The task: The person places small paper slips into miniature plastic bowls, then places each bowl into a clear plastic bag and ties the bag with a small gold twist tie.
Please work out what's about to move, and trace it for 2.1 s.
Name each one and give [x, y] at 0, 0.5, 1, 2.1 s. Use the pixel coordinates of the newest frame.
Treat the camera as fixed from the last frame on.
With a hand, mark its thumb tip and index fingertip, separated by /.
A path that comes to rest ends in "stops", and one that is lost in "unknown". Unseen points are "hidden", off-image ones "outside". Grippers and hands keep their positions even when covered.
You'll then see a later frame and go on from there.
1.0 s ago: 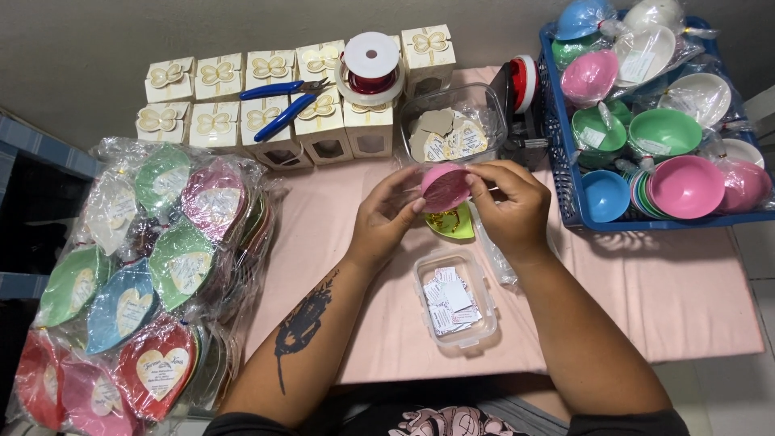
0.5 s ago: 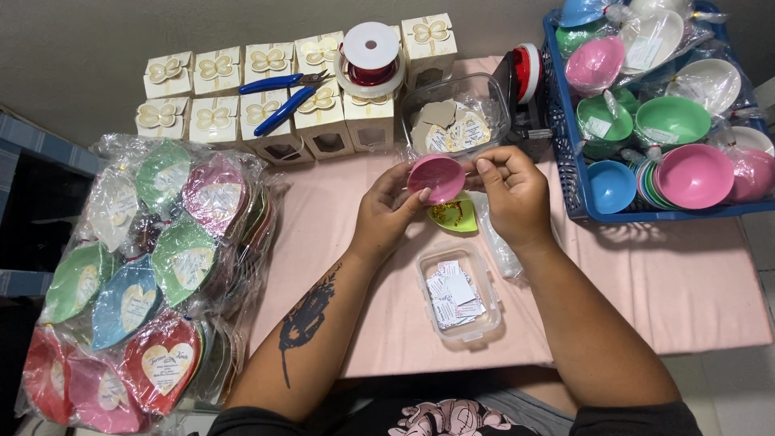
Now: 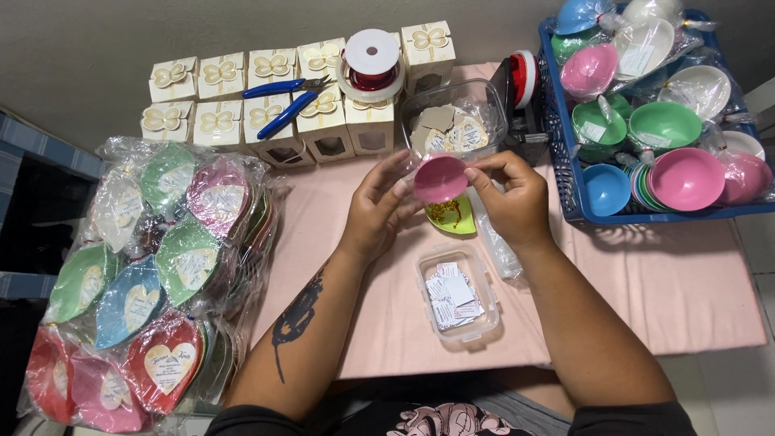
small pink plastic bowl: [441, 179] [431, 188] [440, 181] [417, 191]
small clear plastic bag: [441, 177] [425, 188] [436, 178] [441, 185]
left hand: [404, 184]/[404, 152] [419, 191]/[411, 162] [426, 204]/[416, 159] [413, 191]/[405, 158]

